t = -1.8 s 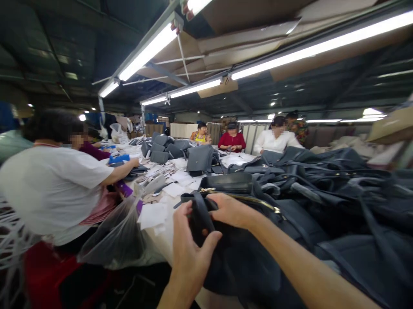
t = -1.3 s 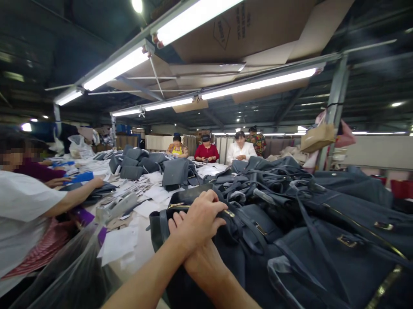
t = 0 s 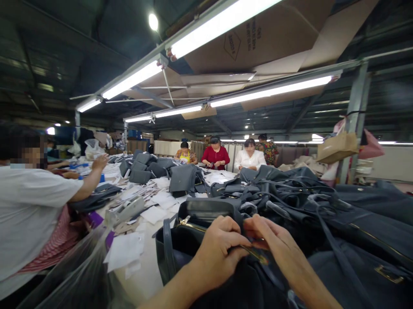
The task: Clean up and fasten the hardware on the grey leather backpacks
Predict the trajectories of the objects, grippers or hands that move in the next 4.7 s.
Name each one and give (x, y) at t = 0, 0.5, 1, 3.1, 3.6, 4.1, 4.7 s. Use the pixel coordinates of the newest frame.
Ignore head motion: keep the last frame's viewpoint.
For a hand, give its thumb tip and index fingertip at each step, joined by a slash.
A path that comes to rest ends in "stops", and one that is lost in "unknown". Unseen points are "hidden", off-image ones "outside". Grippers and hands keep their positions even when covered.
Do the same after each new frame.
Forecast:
grey leather backpack: (213, 257) (212, 249) (204, 264) hidden (212, 236) (185, 245) (182, 249)
grey leather tag with gold emblem: hidden hidden hidden hidden outside (320, 241) (204, 215)
left hand: (248, 249)/(255, 250) (248, 262)/(255, 261) (181, 285)/(190, 283) unknown
right hand: (250, 216)/(246, 230) (230, 210)/(224, 207) (235, 226)/(222, 214) outside outside unknown

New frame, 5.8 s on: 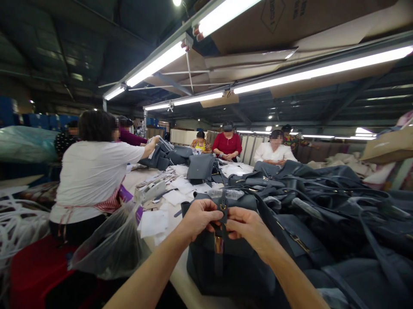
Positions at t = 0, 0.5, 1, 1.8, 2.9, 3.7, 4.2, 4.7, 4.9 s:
grey leather tag with gold emblem: (223, 213) (223, 217) (221, 218) (229, 216) (233, 237) (233, 241) (230, 237) stops
left hand: (225, 216)/(218, 215) (223, 223)/(220, 218) (221, 223)/(219, 219) (221, 228)/(227, 231) (229, 225)/(233, 231) (242, 227)/(235, 222) (232, 207)/(231, 214) (231, 217)/(225, 214) (234, 217)/(229, 214)
right hand: (223, 222)/(218, 217) (225, 220)/(219, 213) (226, 220)/(226, 213) (229, 227)/(233, 224) (236, 244)/(243, 244) (230, 286)/(229, 282) outside unknown

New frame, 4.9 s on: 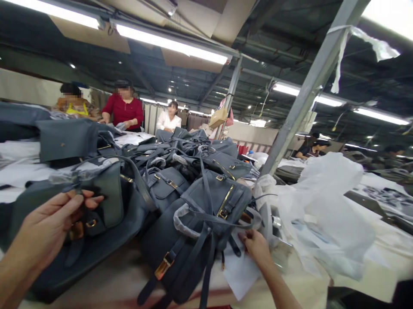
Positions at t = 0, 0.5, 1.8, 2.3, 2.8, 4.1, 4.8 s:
grey leather tag with gold emblem: (90, 221) (88, 218) (88, 218) (90, 217) (90, 217) (75, 223) (40, 234)
white tissue paper sheet: (242, 266) (242, 264) (247, 263) (247, 263) (245, 263) (75, 292) (18, 258)
left hand: (91, 198)/(90, 196) (88, 197)/(88, 197) (89, 195)/(89, 193) (90, 196)/(89, 194) (88, 195)/(87, 194) (73, 195)/(72, 199) (44, 201)/(42, 211)
right hand: (241, 234)/(244, 238) (250, 238)/(254, 248) (268, 253)/(270, 261) (270, 256)/(273, 260) (264, 248)/(265, 248) (118, 236)/(118, 228) (71, 194)/(75, 203)

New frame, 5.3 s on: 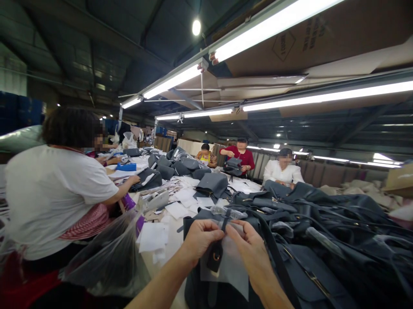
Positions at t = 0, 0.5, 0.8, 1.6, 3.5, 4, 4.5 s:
grey leather tag with gold emblem: (216, 253) (224, 251) (220, 254) (226, 255) (252, 279) (243, 274) (221, 270)
white tissue paper sheet: (225, 264) (226, 253) (224, 258) (223, 254) (252, 277) (242, 274) (221, 270)
left hand: (229, 233)/(221, 238) (214, 233)/(220, 237) (224, 251)/(221, 246) (202, 236)/(219, 243) (239, 246)/(235, 241) (228, 226)/(240, 240) (232, 241)/(227, 248)

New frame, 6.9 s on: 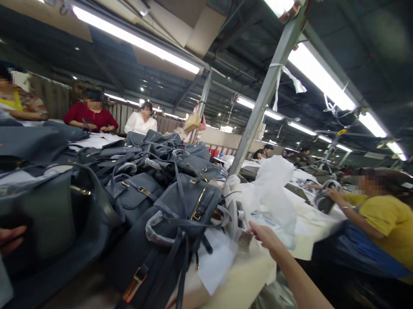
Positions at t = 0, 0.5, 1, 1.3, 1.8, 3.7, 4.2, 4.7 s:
grey leather backpack: (55, 232) (55, 232) (55, 232) (55, 232) (55, 232) hidden hidden (31, 91)

